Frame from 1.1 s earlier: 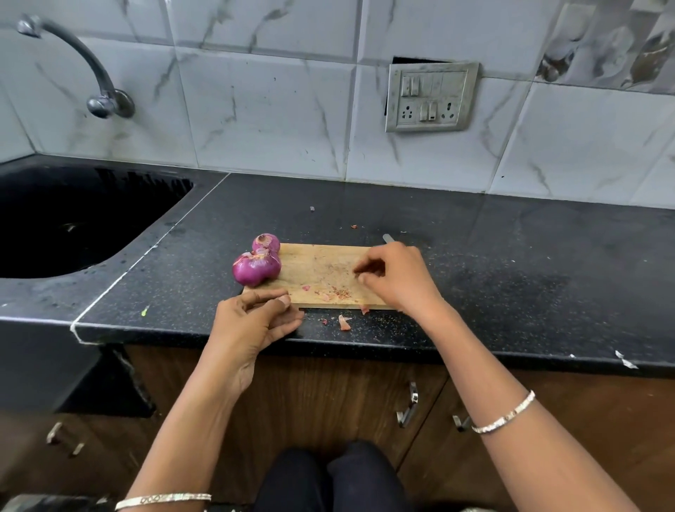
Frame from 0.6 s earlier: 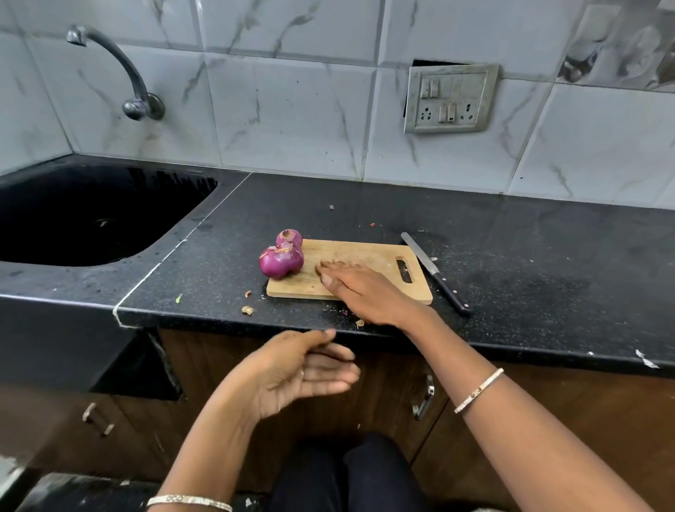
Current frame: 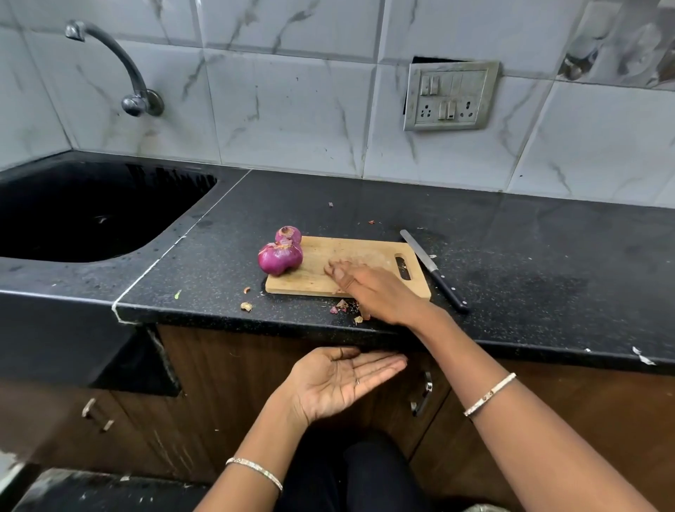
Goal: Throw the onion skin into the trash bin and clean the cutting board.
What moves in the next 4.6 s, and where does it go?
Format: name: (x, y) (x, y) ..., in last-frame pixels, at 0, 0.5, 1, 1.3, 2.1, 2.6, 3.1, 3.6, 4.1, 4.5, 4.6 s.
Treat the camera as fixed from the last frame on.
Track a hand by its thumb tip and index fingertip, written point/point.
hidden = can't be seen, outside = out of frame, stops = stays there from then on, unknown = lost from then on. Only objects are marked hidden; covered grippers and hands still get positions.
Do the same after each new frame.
onion skin scraps: (346, 309) (353, 309) (353, 309) (353, 309) (346, 310) (352, 345) (344, 366) (284, 366) (262, 362) (338, 385) (373, 397)
right hand: (332, 271)/(328, 269) (343, 280)/(339, 266) (387, 277)/(386, 310) (383, 300)/(378, 315) (353, 285)/(342, 289) (369, 340)/(337, 326) (355, 324)/(336, 304) (261, 300)/(232, 279) (303, 340)/(274, 328) (417, 366)/(400, 360) (440, 389)/(424, 377)

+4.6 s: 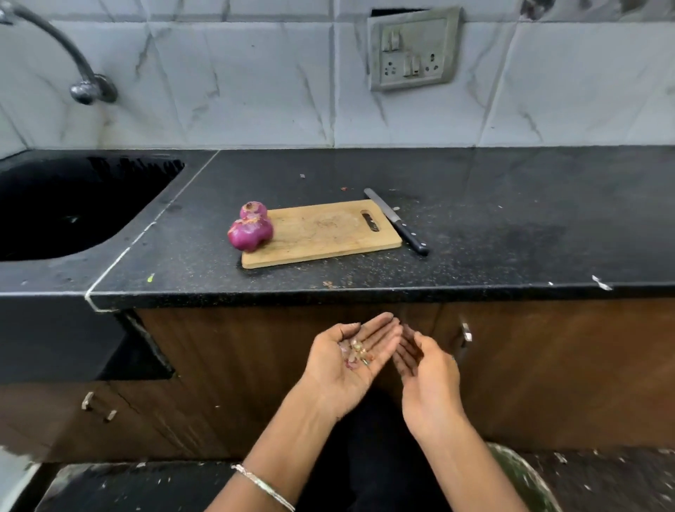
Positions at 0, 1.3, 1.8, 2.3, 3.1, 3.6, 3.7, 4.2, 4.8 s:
onion skin scraps: (354, 353) outside outside (479, 505) stops
left hand: (362, 330)/(394, 327) (541, 426)/(550, 455) unknown
right hand: (415, 337)/(400, 328) (548, 459)/(539, 451) (556, 442)/(541, 434) (555, 450)/(538, 453) (499, 343)/(488, 340) (380, 243)/(379, 237) (356, 241)/(368, 222) (338, 253)/(362, 231) (277, 196)/(275, 183)

